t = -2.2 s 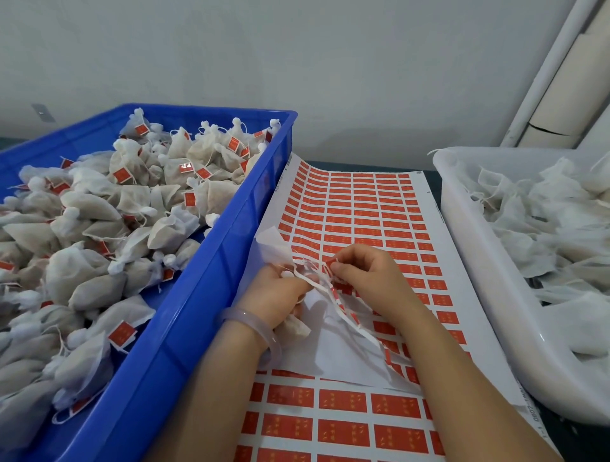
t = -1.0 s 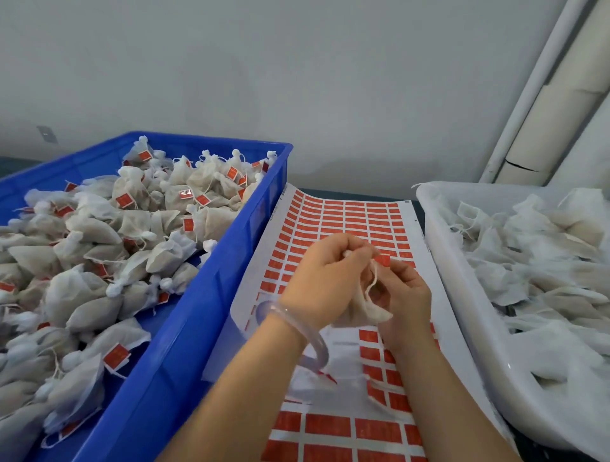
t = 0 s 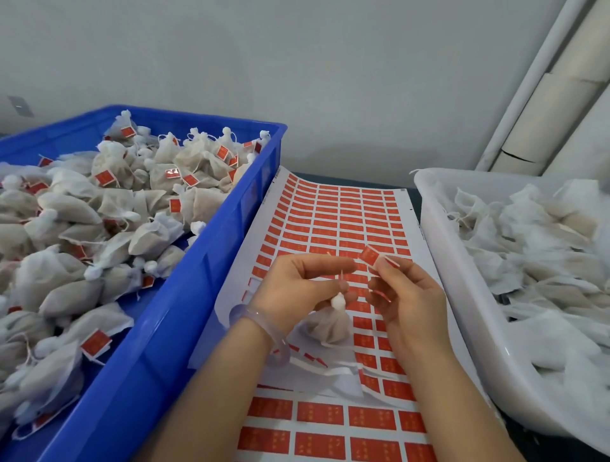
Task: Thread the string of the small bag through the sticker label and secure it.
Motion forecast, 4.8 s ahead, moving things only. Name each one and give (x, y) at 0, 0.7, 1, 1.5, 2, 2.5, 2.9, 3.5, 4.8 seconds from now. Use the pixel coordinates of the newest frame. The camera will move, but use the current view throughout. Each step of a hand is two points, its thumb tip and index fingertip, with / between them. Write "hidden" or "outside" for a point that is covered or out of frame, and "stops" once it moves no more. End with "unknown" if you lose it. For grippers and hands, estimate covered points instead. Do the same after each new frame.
red sticker label: (376, 257) (355, 269) (357, 268) (356, 267) (357, 271) (357, 266) (351, 264) (357, 267) (355, 261)
left hand: (348, 283)/(361, 261) (356, 296)/(371, 249) (356, 300)/(373, 250) (356, 300)/(375, 249) (359, 300)/(379, 248) (354, 272)/(357, 267) (347, 267)/(361, 272) (355, 267)/(359, 259) (347, 256)/(357, 252)
right hand: (378, 257)/(374, 254) (353, 268)/(348, 270) (351, 267)/(352, 266) (350, 267)/(353, 265) (349, 267)/(347, 265) (353, 264)/(349, 265) (359, 265)/(344, 261) (365, 273)/(347, 265) (364, 267)/(362, 253)

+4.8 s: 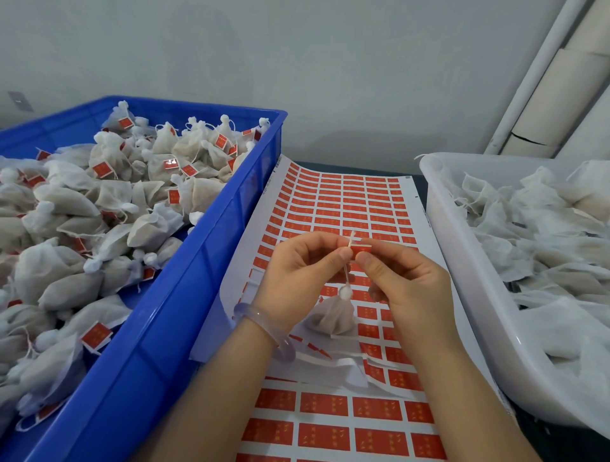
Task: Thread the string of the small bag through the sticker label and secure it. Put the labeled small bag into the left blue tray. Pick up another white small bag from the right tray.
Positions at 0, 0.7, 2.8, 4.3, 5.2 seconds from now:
small white drawstring bag: (334, 313) (334, 315) (164, 256) stops
red sticker label: (358, 250) (359, 250) (126, 339) hidden hidden
left hand: (349, 245)/(359, 240) (356, 248)/(360, 244) (302, 223)/(313, 225) (303, 225)/(313, 225) (306, 226)/(316, 224)
right hand: (367, 256)/(366, 241) (363, 256)/(363, 248) (338, 152)/(338, 149) (504, 212)/(487, 197) (493, 219)/(472, 213)

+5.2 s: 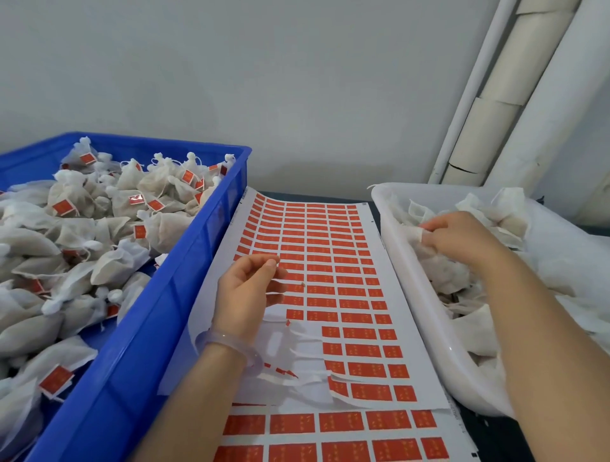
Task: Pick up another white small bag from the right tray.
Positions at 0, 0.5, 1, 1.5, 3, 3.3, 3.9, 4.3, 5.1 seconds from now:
small white drawstring bag: (442, 266) (442, 266) (442, 266) (442, 266) (443, 271) (444, 270) (446, 260) (443, 255) (465, 192)
right hand: (431, 241)/(415, 236) (401, 225)/(398, 236) (410, 256)/(404, 243) (404, 253)/(396, 242) (416, 243)/(417, 240) (422, 248)/(422, 228) (432, 228)/(441, 214) (438, 223)/(446, 208) (469, 154)/(486, 135)

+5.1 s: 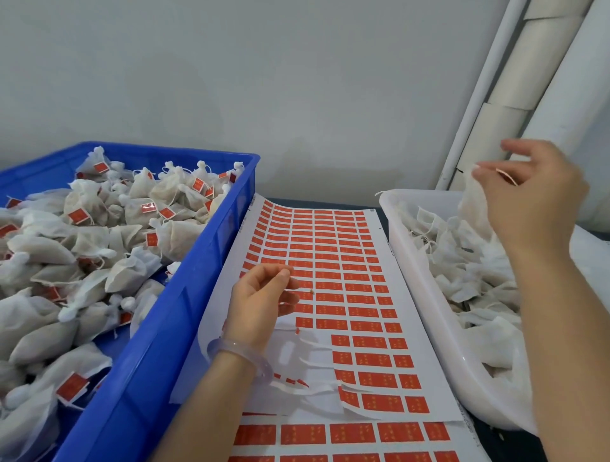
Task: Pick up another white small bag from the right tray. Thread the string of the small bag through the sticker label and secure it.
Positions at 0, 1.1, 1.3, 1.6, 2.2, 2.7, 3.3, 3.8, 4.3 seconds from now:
small white drawstring bag: (478, 204) (307, 318) (304, 321) (296, 325) (297, 319) (309, 323) (309, 321) (303, 306) (322, 323)
left hand: (286, 266)/(294, 267) (307, 285)/(304, 283) (329, 289)/(320, 281) (319, 283)/(317, 288) (301, 272)/(308, 281) (327, 287)/(334, 293) (328, 292)/(330, 286) (325, 287)/(321, 284) (320, 313)/(328, 309)
right hand: (479, 162)/(496, 144) (328, 289)/(326, 286) (327, 291)/(315, 287) (326, 288)/(317, 288) (357, 274)/(356, 273) (332, 284)/(313, 302) (342, 280)/(335, 279) (339, 288)/(321, 292) (328, 296)/(316, 294)

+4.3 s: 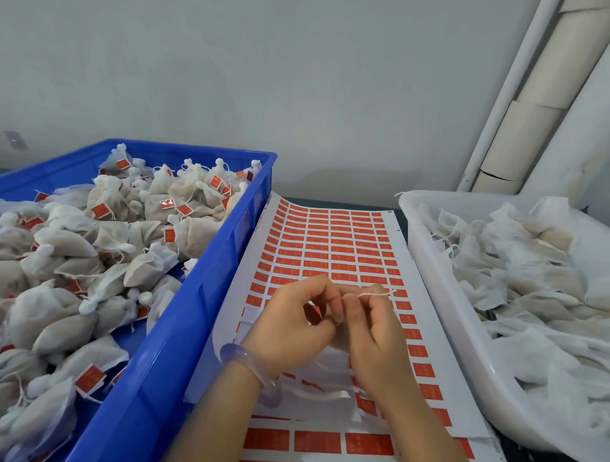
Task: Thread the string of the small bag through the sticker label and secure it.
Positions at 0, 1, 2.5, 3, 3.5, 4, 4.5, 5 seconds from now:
small white drawstring bag: (339, 326) (336, 319) (333, 341) (329, 347) (326, 329) (334, 331) (333, 344) (333, 339)
left hand: (337, 316)/(346, 312) (335, 298)/(331, 293) (334, 292)/(345, 302) (343, 302)/(355, 311) (337, 291)/(347, 295) (343, 287)/(353, 297) (348, 300)/(359, 310) (346, 300)/(351, 306)
right hand: (347, 299)/(334, 296) (335, 292)/(332, 301) (342, 298)/(335, 298) (343, 290)/(335, 299) (340, 302)/(324, 292) (340, 297)/(328, 300) (353, 294)/(333, 287) (335, 302)/(319, 298)

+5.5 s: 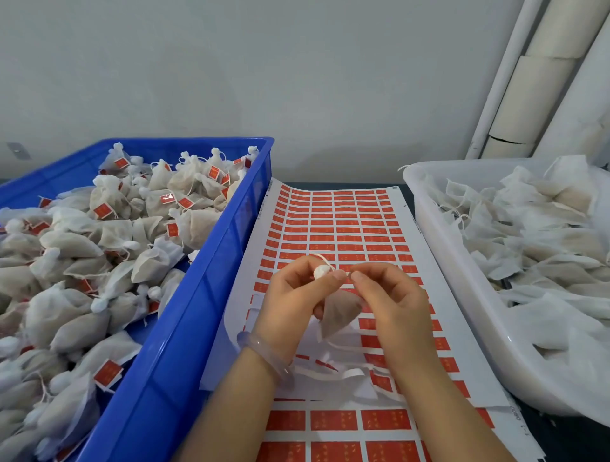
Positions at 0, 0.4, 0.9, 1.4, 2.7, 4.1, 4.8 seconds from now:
small white drawstring bag: (337, 307) (340, 316) (337, 317) (339, 307) (337, 310) (343, 318) (350, 311)
left hand: (344, 273)/(342, 283) (351, 282)/(353, 283) (340, 283)/(341, 282) (342, 277)/(350, 275) (334, 268)/(342, 280) (331, 307)/(320, 272) (345, 317)/(338, 277)
right hand: (350, 272)/(349, 273) (336, 285)/(331, 285) (331, 288)/(330, 294) (339, 283)/(340, 288) (347, 277)/(350, 280) (306, 347)/(324, 296) (326, 320)/(332, 312)

